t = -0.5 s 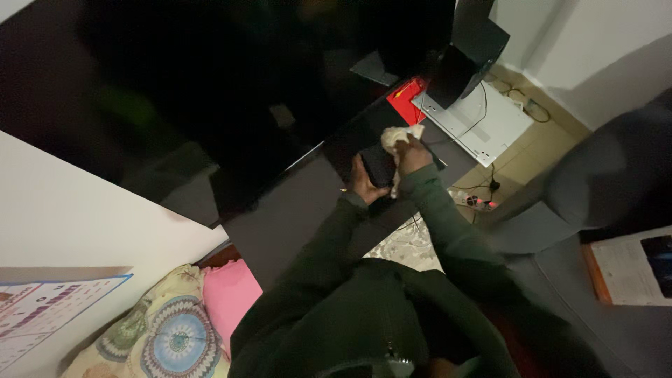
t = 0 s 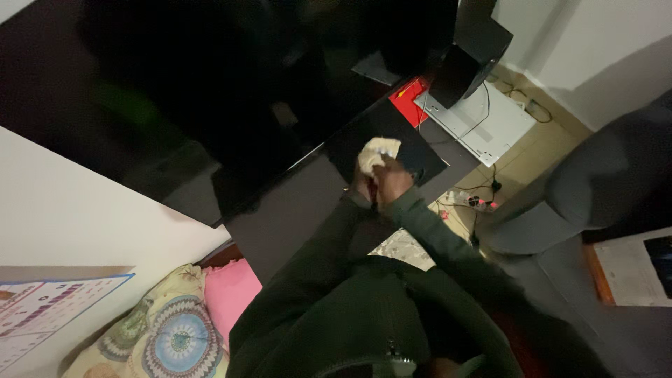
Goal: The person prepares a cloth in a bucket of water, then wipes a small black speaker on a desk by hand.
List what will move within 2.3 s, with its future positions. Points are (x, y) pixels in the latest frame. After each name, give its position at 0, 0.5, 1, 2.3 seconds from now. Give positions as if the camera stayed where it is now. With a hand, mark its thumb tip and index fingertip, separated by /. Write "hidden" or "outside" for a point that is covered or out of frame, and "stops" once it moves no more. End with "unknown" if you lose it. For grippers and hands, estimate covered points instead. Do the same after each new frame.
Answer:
cream cleaning cloth: (376, 154) (413, 155) (392, 142) (397, 171)
right hand: (380, 176)/(378, 168) (411, 177)/(409, 174) (398, 154)/(393, 147) (396, 191)/(396, 184)

